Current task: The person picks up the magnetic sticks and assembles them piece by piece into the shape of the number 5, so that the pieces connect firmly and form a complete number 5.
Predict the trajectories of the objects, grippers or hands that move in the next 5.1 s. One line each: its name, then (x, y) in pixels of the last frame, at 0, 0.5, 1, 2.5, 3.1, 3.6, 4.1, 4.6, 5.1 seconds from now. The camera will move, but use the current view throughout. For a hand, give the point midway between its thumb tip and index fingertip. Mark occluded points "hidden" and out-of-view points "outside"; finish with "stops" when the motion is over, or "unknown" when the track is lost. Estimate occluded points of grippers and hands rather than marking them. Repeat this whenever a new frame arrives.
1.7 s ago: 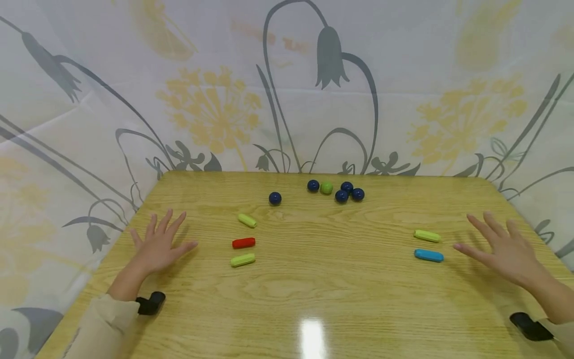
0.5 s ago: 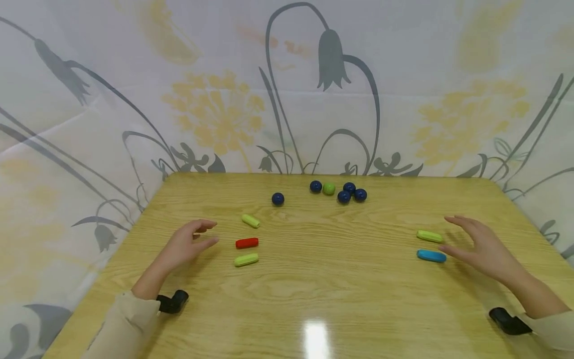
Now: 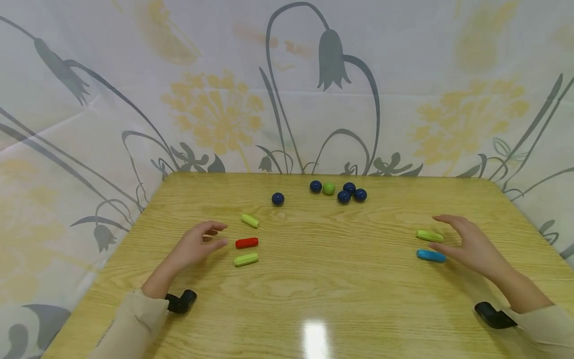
red magnetic stick: (247, 242) (247, 242) (247, 242) (263, 236) (281, 241) (300, 244) (315, 247) (322, 251) (323, 252)
left hand: (230, 233) (239, 234) (245, 238) (263, 237) (281, 240) (301, 244) (315, 247) (322, 249) (323, 250)
right hand: (432, 230) (422, 229) (413, 228) (390, 218) (384, 217) (378, 214) (373, 208) (367, 199) (364, 193)

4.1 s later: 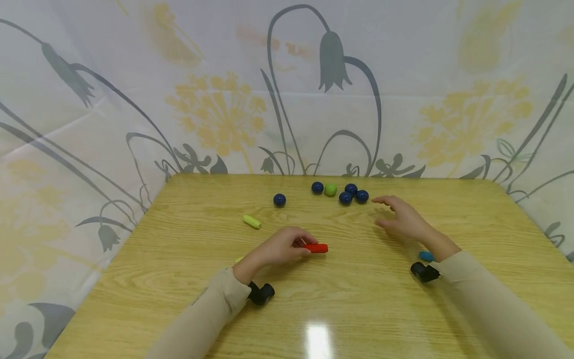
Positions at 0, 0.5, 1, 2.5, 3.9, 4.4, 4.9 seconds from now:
red magnetic stick: (317, 248) (323, 252) (324, 253) (325, 252) (326, 248) stops
dark blue magnetic ball: (362, 196) (362, 196) (362, 196) (365, 205) (350, 238) (347, 245) (347, 247)
left hand: (317, 248) (323, 251) (325, 252) (325, 252) (326, 246) (329, 244) (323, 237)
right hand: (375, 210) (369, 201) (366, 195) (367, 205) (352, 239) (350, 246) (350, 248)

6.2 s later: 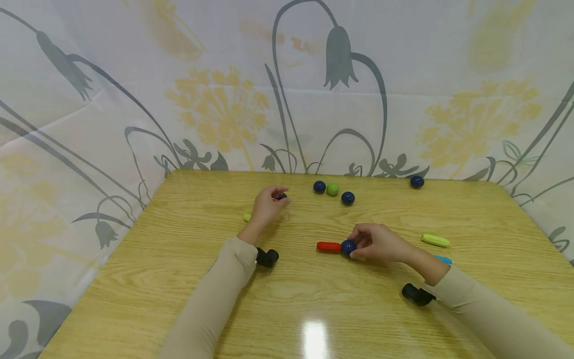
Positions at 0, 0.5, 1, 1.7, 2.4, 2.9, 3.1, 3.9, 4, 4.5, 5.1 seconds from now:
dark blue magnetic ball: (281, 198) (281, 199) (280, 198) (282, 201) (293, 212) (298, 226) (301, 233) (309, 243) stops
left hand: (291, 194) (286, 191) (287, 194) (287, 198) (297, 209) (302, 224) (305, 230) (313, 239) (313, 239) (304, 233) (281, 224)

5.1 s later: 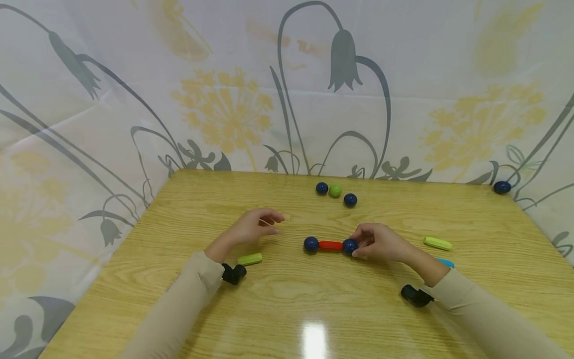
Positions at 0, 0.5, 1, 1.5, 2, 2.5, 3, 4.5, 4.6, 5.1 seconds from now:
lime green magnetic stick: (254, 219) (254, 219) (255, 220) (252, 223) (262, 221) (278, 227) (292, 236) (311, 258) stops
left hand: (284, 225) (269, 223) (261, 221) (259, 222) (268, 220) (283, 224) (296, 232) (314, 243) stops

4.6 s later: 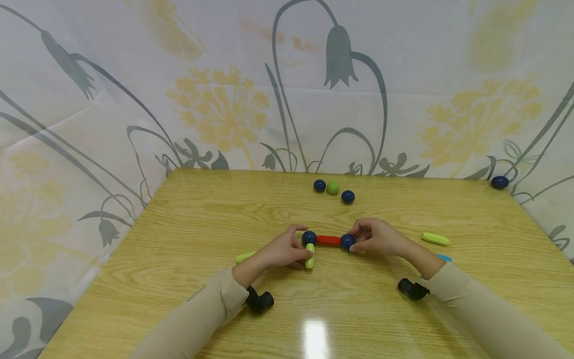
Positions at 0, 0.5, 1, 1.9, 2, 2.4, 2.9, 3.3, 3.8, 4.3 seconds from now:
right hand: (351, 242) (352, 242) (352, 242) (374, 238) (376, 237) (388, 234) (403, 232) (416, 229) (427, 225) (435, 220)

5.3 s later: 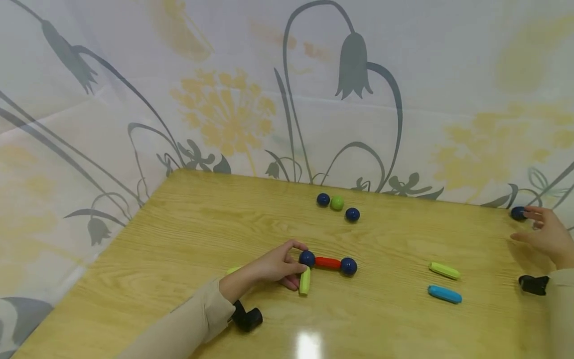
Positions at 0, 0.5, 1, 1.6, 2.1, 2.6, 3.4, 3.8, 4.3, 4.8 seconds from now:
dark blue magnetic ball: (519, 213) (519, 212) (505, 224) (482, 241) (466, 254) (428, 267) (378, 283) (355, 294) (326, 306) (310, 307)

